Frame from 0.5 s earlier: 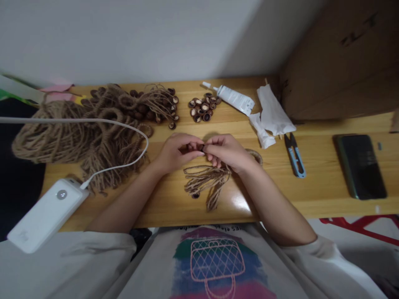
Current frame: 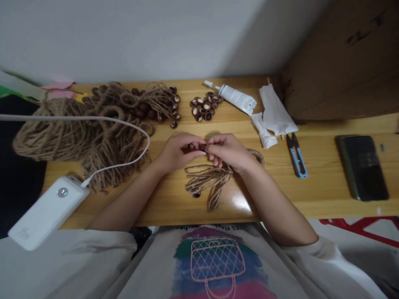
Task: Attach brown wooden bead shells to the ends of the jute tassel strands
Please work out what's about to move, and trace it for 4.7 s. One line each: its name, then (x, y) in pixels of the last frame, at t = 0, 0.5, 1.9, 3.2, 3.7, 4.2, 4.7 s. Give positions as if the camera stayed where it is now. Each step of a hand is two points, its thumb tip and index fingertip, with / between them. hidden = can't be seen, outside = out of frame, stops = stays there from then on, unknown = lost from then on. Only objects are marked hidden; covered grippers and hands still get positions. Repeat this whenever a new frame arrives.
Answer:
right hand: (207, 152)/(208, 154) (208, 152)/(209, 153) (208, 151)/(208, 153) (207, 150)/(207, 153) (206, 134)/(205, 147) (211, 119)/(210, 141) (240, 149)/(236, 161)

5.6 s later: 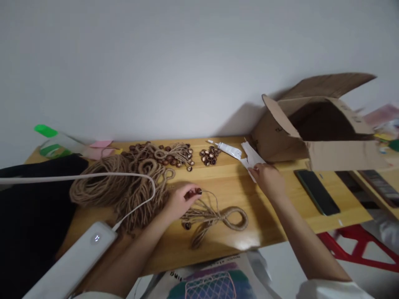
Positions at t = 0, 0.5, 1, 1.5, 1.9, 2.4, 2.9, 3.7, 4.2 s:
brown wooden bead shell: (199, 191) (200, 192) (200, 194) (202, 200) (203, 202) (209, 212) (211, 216) (210, 214) (209, 213)
small crumpled white tissue: (251, 170) (246, 165) (230, 174) (205, 188) (208, 185) (183, 196) (176, 195) (183, 179) (203, 172)
left hand: (199, 195)/(200, 190) (200, 196)/(201, 192) (202, 199)/(202, 194) (204, 204)/(204, 199) (204, 206)/(205, 202) (210, 217)/(211, 212) (212, 221)/(213, 215) (211, 219)/(211, 214) (211, 219)/(212, 212)
right hand: (250, 168)/(254, 173) (248, 171)/(249, 169) (239, 179)/(234, 177) (210, 184)/(204, 183) (207, 183)/(207, 183) (179, 194)/(178, 198) (175, 199)/(176, 199) (182, 179)/(183, 180) (204, 175)/(202, 174)

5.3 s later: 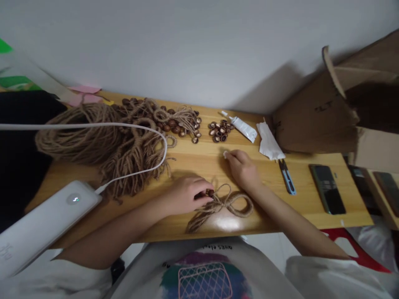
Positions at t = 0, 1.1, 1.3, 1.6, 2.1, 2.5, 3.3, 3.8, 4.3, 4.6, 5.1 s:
small crumpled white tissue: (226, 154) hidden hidden hidden hidden hidden hidden hidden (219, 165) (242, 167) (243, 175)
right hand: (227, 158)/(222, 157) (238, 142)/(232, 144) (248, 150)/(240, 151) (239, 140)/(232, 141) (262, 164)/(253, 163) (232, 153)/(226, 155) (264, 168)/(257, 169) (253, 167)/(246, 168) (224, 167)/(220, 166) (245, 168)/(239, 167) (247, 179)/(241, 175)

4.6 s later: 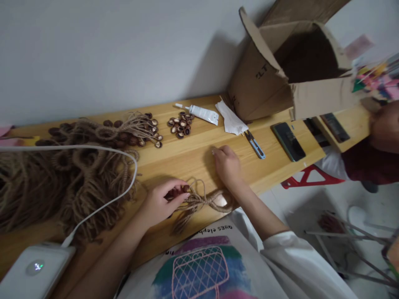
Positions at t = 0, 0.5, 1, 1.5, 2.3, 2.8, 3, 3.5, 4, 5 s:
small crumpled white tissue: (214, 152) (217, 160) (234, 155) hidden hidden hidden (260, 168) (257, 170) (260, 172) (265, 176)
right hand: (217, 153)/(213, 153) (221, 162)/(215, 160) (234, 158)/(230, 156) (227, 142)/(221, 144) (248, 162)/(243, 162) (252, 164)/(247, 162) (259, 171)/(253, 168) (259, 171)/(253, 168) (245, 162)/(241, 160) (269, 179)/(263, 174)

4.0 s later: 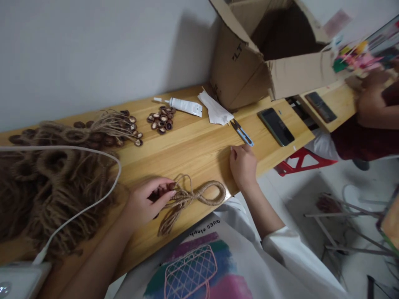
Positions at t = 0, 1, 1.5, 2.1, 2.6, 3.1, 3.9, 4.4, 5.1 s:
knotted jute tassel with loop: (191, 196) (192, 196) (191, 197) (191, 197) (190, 199) (190, 199) (190, 199) (190, 199) (199, 165)
brown wooden bead shell: (171, 186) (172, 186) (172, 186) (172, 187) (172, 187) (172, 186) (170, 185) (166, 181) (174, 151)
small crumpled white tissue: (248, 160) (253, 163) (276, 181) hidden hidden (195, 125) (208, 121) stops
left hand: (172, 190)/(173, 185) (173, 190)/(172, 185) (174, 190)/(173, 185) (173, 191)/(174, 185) (174, 191)/(174, 187) (175, 191)/(175, 185) (173, 190)/(172, 184) (169, 187)/(170, 179) (178, 156)/(176, 150)
right hand: (233, 152)/(229, 151) (259, 167)/(254, 163) (270, 173)/(266, 168) (309, 179)/(313, 192) (193, 121)/(190, 122) (210, 126)/(205, 125) (215, 119)/(211, 116) (194, 203)/(194, 190) (204, 164)/(203, 160)

